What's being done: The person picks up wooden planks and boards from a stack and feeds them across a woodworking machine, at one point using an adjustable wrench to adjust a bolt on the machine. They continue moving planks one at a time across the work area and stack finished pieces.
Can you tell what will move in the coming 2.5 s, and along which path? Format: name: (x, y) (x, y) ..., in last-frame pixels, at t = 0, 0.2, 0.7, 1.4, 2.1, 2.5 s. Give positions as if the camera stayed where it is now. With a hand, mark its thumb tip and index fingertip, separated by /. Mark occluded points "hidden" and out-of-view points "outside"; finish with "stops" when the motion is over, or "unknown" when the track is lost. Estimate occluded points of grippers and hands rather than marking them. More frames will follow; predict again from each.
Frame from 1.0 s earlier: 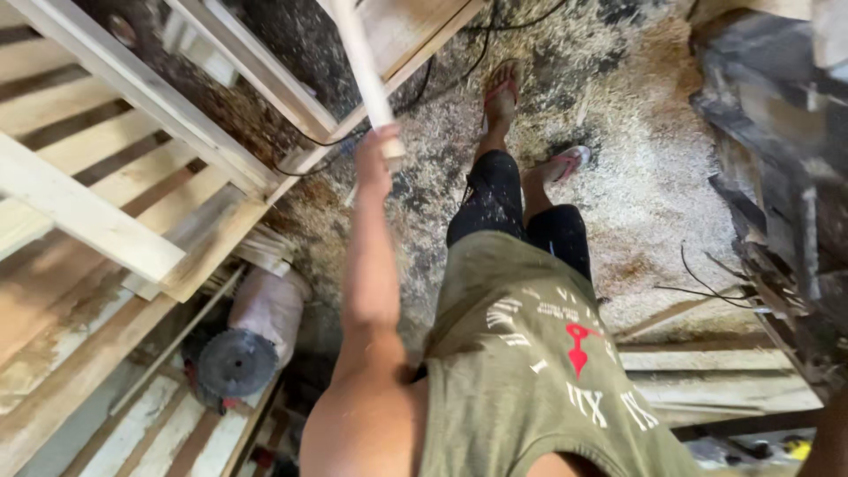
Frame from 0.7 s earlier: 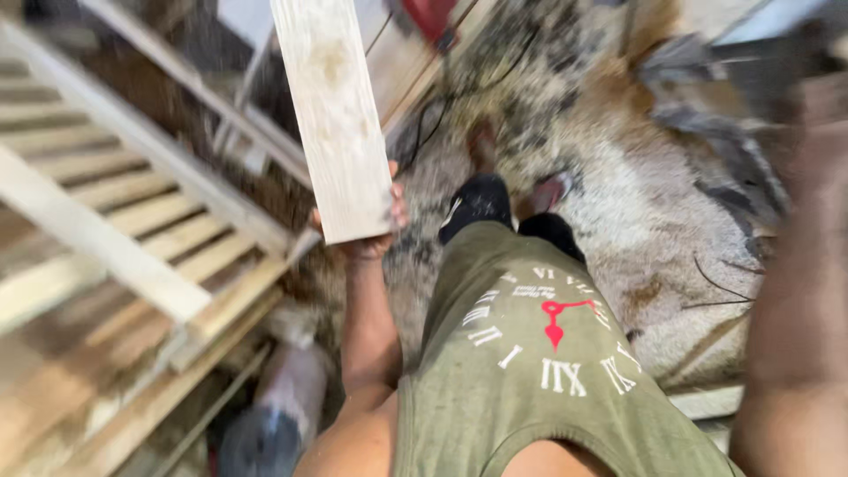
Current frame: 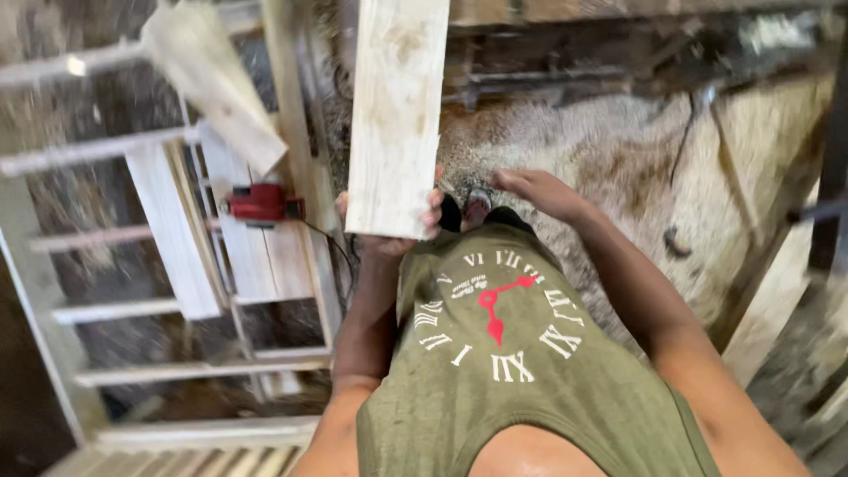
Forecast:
pale wooden plank: (400, 99) (456, 85) (468, 56) (518, 45) (558, 18) outside
left hand: (336, 202)/(436, 169) (415, 173)/(456, 166) (458, 148)/(483, 160) outside unknown
right hand: (506, 178)/(496, 178) (462, 143)/(448, 149) (471, 129)/(479, 132) (554, 143)/(548, 146) (592, 72)/(578, 86) (592, 69)/(580, 81)

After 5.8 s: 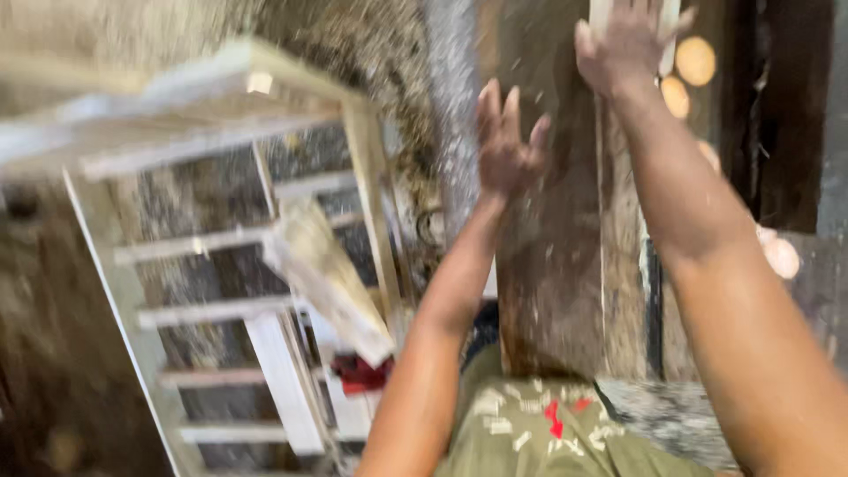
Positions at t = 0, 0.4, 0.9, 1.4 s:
pale wooden plank: (639, 13) (554, 175) (518, 325) (458, 348)
left hand: (549, 116)/(513, 83) (528, 248)/(493, 220) (531, 380)/(512, 357) (479, 455)/(468, 403)
right hand: (576, 16)/outside (549, 293)/(575, 241) (546, 433)/(549, 385) (493, 400)/(493, 361)

